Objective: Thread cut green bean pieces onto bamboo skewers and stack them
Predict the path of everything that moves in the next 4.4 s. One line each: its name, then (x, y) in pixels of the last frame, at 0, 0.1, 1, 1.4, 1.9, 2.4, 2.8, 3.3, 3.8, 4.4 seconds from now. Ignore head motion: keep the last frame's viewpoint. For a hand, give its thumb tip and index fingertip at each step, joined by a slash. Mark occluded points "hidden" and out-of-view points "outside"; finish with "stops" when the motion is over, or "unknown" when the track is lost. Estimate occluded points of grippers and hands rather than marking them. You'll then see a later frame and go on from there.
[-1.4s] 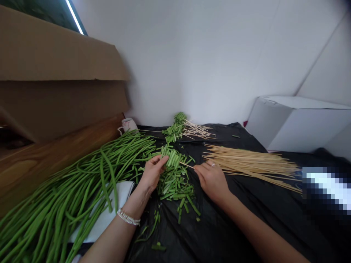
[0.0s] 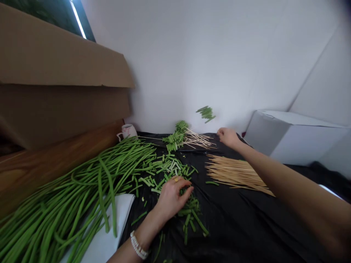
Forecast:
bamboo skewer full of green bean pieces: (208, 115) (196, 116) (187, 128) hidden hidden hidden hidden hidden hidden hidden
bamboo skewer: hidden hidden hidden hidden hidden hidden (219, 156) (208, 176) (202, 179) (200, 175)
left hand: (192, 187)/(193, 186) (190, 186)/(192, 185) (186, 182)/(190, 183) (187, 182)/(190, 182) (186, 181)/(188, 181) (187, 181)/(188, 181) (186, 181)/(188, 181) (187, 182)/(189, 182) (199, 191)/(196, 182) (183, 176)/(185, 169)
right hand: (218, 135)/(217, 136) (210, 130)/(209, 132) (199, 135)/(201, 135) (229, 151)/(226, 153) (235, 164)/(234, 167) (232, 166)/(230, 166) (225, 159)/(220, 158) (212, 181)/(212, 182) (199, 182)/(199, 185) (207, 179)/(200, 177)

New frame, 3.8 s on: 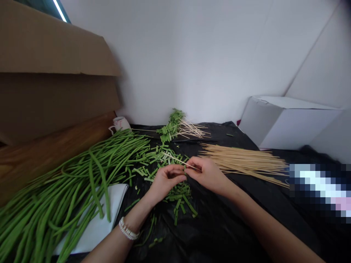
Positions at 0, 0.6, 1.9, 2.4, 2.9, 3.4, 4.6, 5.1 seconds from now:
left hand: (187, 178)/(186, 170) (172, 165)/(175, 158) (169, 161)/(170, 160) (169, 161)/(170, 162) (169, 162)/(168, 160) (170, 162)/(169, 161) (173, 166)/(175, 163) (169, 172)/(172, 169)
right hand: (187, 170)/(187, 172) (196, 167)/(191, 165) (196, 169)/(190, 166) (195, 171)/(189, 169) (192, 173)/(187, 171) (192, 175)/(186, 175) (199, 165)/(195, 165) (197, 167)/(194, 166)

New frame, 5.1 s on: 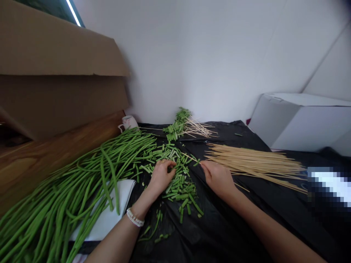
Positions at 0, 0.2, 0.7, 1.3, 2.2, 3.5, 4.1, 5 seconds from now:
bamboo skewer: (199, 162) (199, 163) (194, 166) (193, 167) (192, 167) (190, 167) (197, 161) (193, 168)
left hand: (175, 170)/(178, 167) (175, 167)/(177, 166) (173, 158)/(173, 156) (174, 159)/(173, 157) (173, 158)/(172, 157) (184, 166)/(185, 166) (182, 172)/(182, 172) (173, 157)/(173, 156)
right hand: (203, 166)/(200, 165) (203, 166)/(199, 165) (199, 170)/(194, 168) (198, 172)/(193, 170) (198, 173)/(192, 171) (196, 171)/(190, 174) (201, 166)/(197, 167) (197, 172)/(192, 173)

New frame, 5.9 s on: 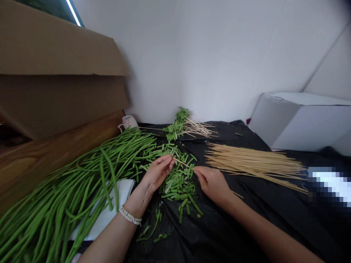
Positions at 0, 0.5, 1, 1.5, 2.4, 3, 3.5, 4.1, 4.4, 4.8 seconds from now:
left hand: (172, 159)/(172, 156) (174, 160)/(173, 158) (174, 161)/(173, 160) (175, 161)/(173, 160) (172, 158)/(173, 161) (180, 169)/(180, 164) (180, 168)/(178, 170) (171, 157)/(171, 155) stops
right hand: (197, 172)/(191, 172) (197, 173)/(192, 174) (197, 173)/(191, 176) (194, 174)/(190, 180) (198, 169)/(194, 171) (199, 169)/(195, 170) (197, 170)/(193, 171) stops

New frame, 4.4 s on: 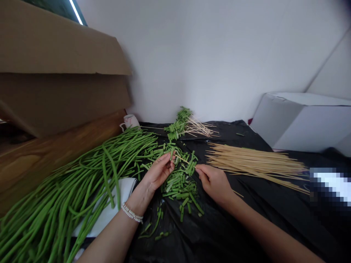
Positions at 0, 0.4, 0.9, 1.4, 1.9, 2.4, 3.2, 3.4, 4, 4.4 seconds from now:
left hand: (172, 155)/(174, 152) (173, 157)/(173, 153) (175, 159)/(173, 156) (175, 159)/(173, 158) (183, 166)/(182, 166) (174, 177)/(168, 176) (177, 176)/(176, 174) (173, 167)/(172, 166) (175, 160)/(175, 154) (169, 158)/(172, 154)

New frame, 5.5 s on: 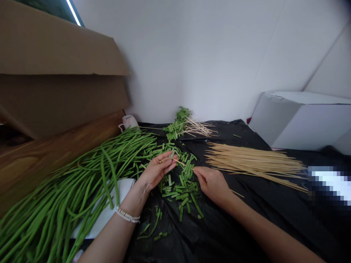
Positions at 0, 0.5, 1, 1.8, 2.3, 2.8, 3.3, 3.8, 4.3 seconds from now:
bamboo skewer: (190, 167) (190, 168) (190, 168) (190, 168) (189, 169) (189, 170) (191, 164) (196, 160) (194, 160)
left hand: (173, 161)/(173, 153) (175, 161)/(174, 155) (173, 160)/(172, 156) (173, 159)/(172, 158) (175, 159)/(174, 159) (176, 160)/(175, 160) (178, 161)/(178, 163) (180, 183)/(185, 180) (178, 168)/(178, 164)
right hand: (197, 172)/(193, 176) (197, 173)/(194, 177) (196, 173)/(194, 178) (197, 173)/(192, 176) (195, 172)/(192, 178) (196, 173)/(192, 179) (198, 169)/(193, 171) (202, 165)/(197, 166) (201, 166)/(197, 167)

